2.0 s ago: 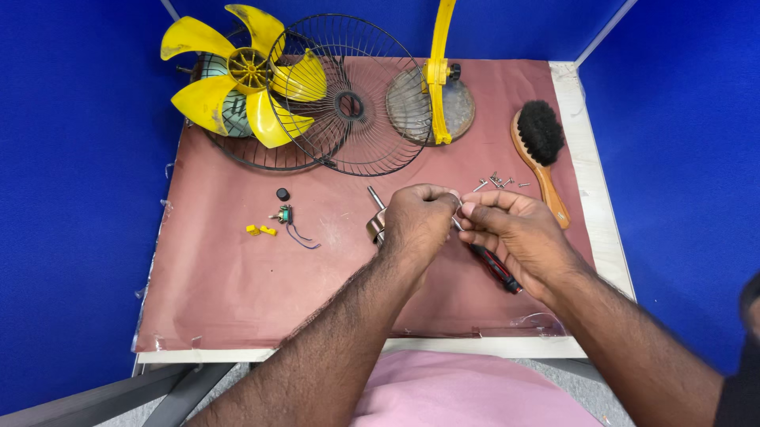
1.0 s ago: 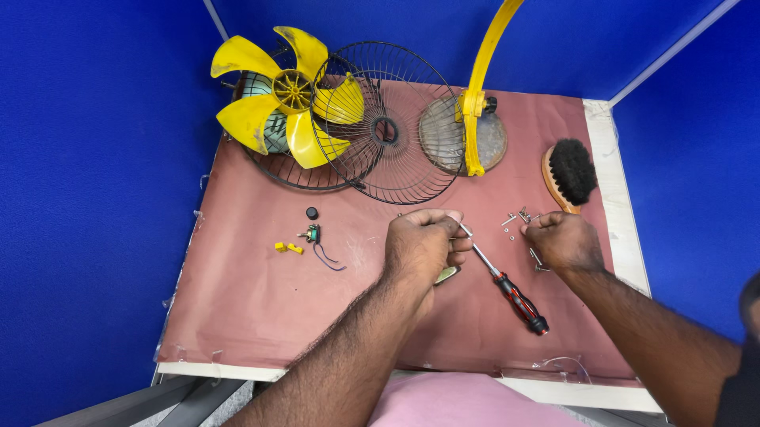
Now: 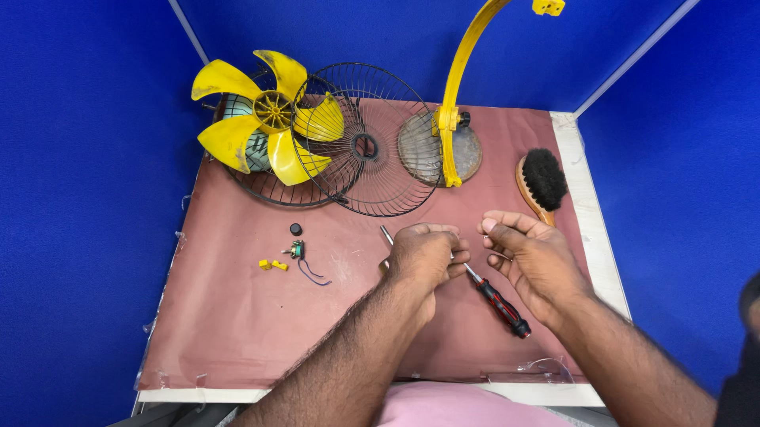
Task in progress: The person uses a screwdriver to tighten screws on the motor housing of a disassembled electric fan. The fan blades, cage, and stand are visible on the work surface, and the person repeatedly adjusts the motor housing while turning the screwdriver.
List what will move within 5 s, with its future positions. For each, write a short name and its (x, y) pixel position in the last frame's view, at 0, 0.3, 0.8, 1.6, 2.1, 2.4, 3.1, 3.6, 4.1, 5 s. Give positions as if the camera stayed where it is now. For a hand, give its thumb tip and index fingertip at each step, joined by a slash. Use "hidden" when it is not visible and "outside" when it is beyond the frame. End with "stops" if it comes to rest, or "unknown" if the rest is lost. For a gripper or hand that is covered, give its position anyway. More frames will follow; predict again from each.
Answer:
metal fan motor: (397, 261) (397, 261) (397, 261) (397, 261) (397, 261) (397, 261) (397, 261) (428, 272) (431, 275) (426, 265)
long silver screw: (451, 254) (453, 247) (451, 246) (455, 249) (442, 287) (445, 283) (443, 282) (439, 272) stops
left hand: (454, 235)/(459, 234) (459, 223)/(471, 228) (457, 223)/(466, 226) (448, 235)/(456, 229) (416, 222)/(413, 231) (416, 231)/(413, 240) (411, 241)/(412, 236) (412, 247)/(415, 241) (418, 253)/(409, 247) (424, 247)/(415, 238)
right hand: (494, 226)/(488, 221) (476, 230)/(475, 225) (479, 240)/(483, 237) (463, 269)/(465, 270) (459, 296)/(462, 299) (456, 290)/(458, 290) (449, 285)/(447, 284) (447, 284)/(446, 277) stops

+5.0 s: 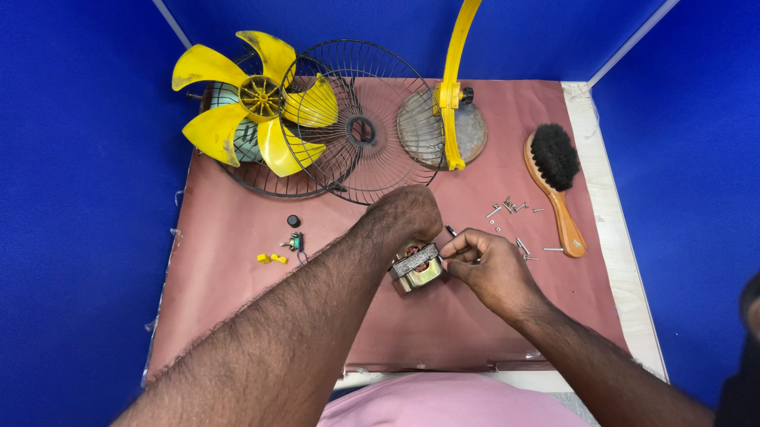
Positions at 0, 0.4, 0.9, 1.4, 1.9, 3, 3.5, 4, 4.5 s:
red and black screwdriver: (452, 232) (452, 232) (452, 232) (452, 232) (452, 232) (452, 232) (489, 284) (472, 297) (477, 303)
metal fan motor: (416, 263) (414, 262) (415, 277) (417, 281) (418, 286) (410, 272) (395, 271) stops
left hand: (427, 232)/(418, 222) (429, 238)/(418, 224) (429, 248)/(420, 228) (438, 263)/(421, 235) (436, 265)/(425, 238) (423, 285)/(416, 236) (415, 270)/(390, 228) (417, 270)/(389, 223) (417, 267)/(391, 221)
right hand: (447, 266)/(447, 259) (448, 265)/(447, 258) (448, 266)/(447, 257) (448, 263)/(448, 253) (446, 261)/(447, 253) (478, 262)/(483, 256) (495, 293)/(505, 280) (481, 294)/(488, 293) (484, 299)/(493, 298)

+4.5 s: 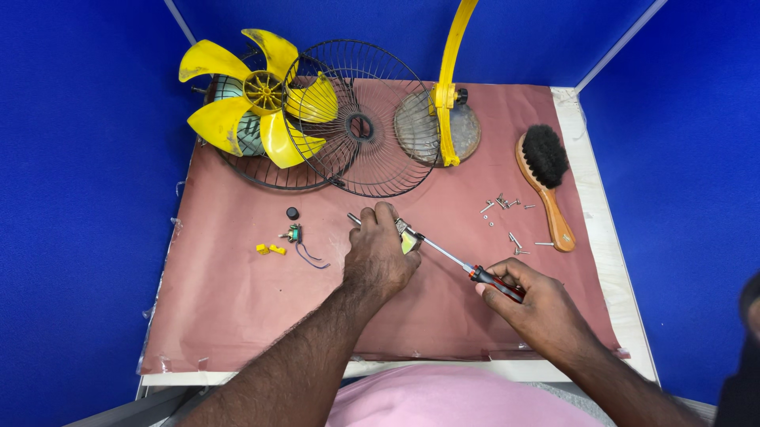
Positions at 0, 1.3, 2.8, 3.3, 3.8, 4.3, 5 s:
red and black screwdriver: (480, 274) (478, 274) (477, 271) (475, 272) (476, 274) (490, 264) (516, 254)
left hand: (415, 259)/(390, 214) (414, 260)/(390, 216) (415, 257)/(388, 215) (415, 259)/(388, 216) (416, 258)/(389, 214) (417, 242)/(375, 209) (428, 245)/(381, 197)
right hand: (479, 289)/(487, 289) (471, 291)/(482, 278) (478, 272)/(484, 288) (476, 281)/(485, 288) (479, 285)/(481, 295) (489, 285)/(494, 275) (521, 276)/(523, 254)

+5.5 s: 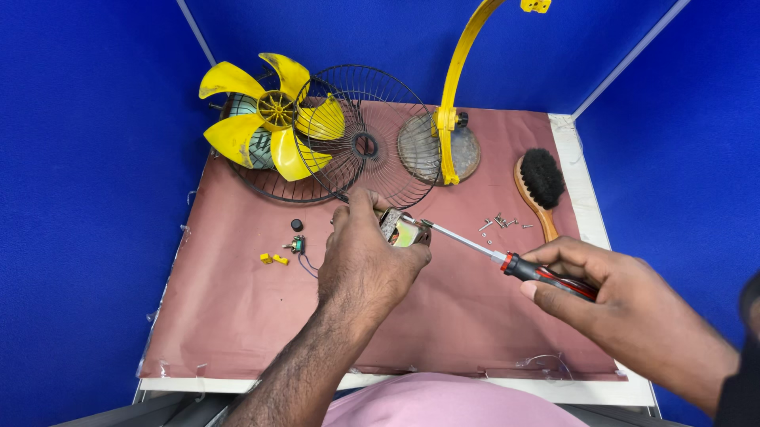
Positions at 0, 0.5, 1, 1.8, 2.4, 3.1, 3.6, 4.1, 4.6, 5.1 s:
right hand: (526, 292)/(523, 276) (541, 289)/(538, 259) (537, 289)/(533, 258) (534, 289)/(534, 265) (539, 285)/(530, 246) (515, 286)/(507, 263) (530, 287)/(532, 254) (537, 278)/(537, 293) (517, 297)/(516, 278) (537, 297)/(537, 265)

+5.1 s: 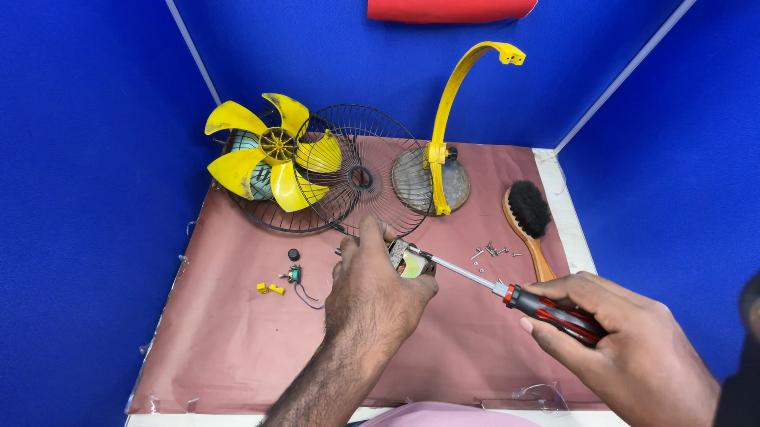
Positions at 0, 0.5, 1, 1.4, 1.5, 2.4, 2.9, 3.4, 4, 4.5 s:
left hand: (432, 287)/(388, 237) (436, 285)/(394, 234) (434, 283)/(393, 238) (430, 279)/(393, 235) (432, 280)/(394, 234) (431, 283)/(393, 233) (433, 275)/(391, 231) (432, 267)/(390, 228) (434, 273)/(395, 227) (432, 274)/(392, 233)
right hand: (535, 328)/(533, 296) (548, 310)/(531, 336) (541, 338)/(541, 313) (549, 303)/(531, 330) (549, 301)/(522, 328) (549, 299)/(531, 334) (536, 329)/(533, 320) (532, 331)/(536, 302) (554, 300)/(527, 326) (531, 331)/(538, 300)

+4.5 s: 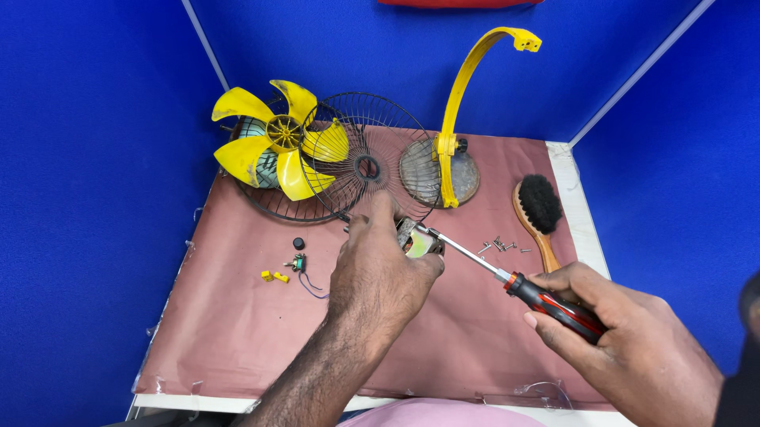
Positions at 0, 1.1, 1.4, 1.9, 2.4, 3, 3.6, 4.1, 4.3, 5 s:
red and black screwdriver: (520, 287) (527, 294) (526, 296) (523, 285) (526, 295) (521, 283) (518, 280) (520, 281) (520, 281) (516, 272)
metal fan motor: (416, 242) (420, 241) (416, 243) (415, 246) (417, 244) (412, 243) (412, 242) (410, 245) (410, 246) (396, 243)
long silver screw: (422, 229) (425, 230) (423, 231) (421, 233) (422, 232) (419, 231) (419, 229) (417, 231) (417, 231) (402, 229)
left hand: (437, 262)/(397, 220) (440, 263)/(402, 215) (437, 263)/(400, 220) (437, 266)/(397, 222) (437, 266)/(398, 221) (432, 269)/(393, 217) (434, 266)/(389, 217) (430, 267)/(391, 217) (430, 268)/(391, 217) (415, 265)/(376, 215)
right hand: (536, 324)/(544, 294) (570, 293)/(534, 324) (542, 323)/(544, 303) (546, 320)/(547, 288) (562, 291)/(545, 323) (544, 322)/(535, 279) (540, 321)/(537, 281) (543, 320)/(542, 280) (544, 320)/(543, 282) (544, 309)/(538, 271)

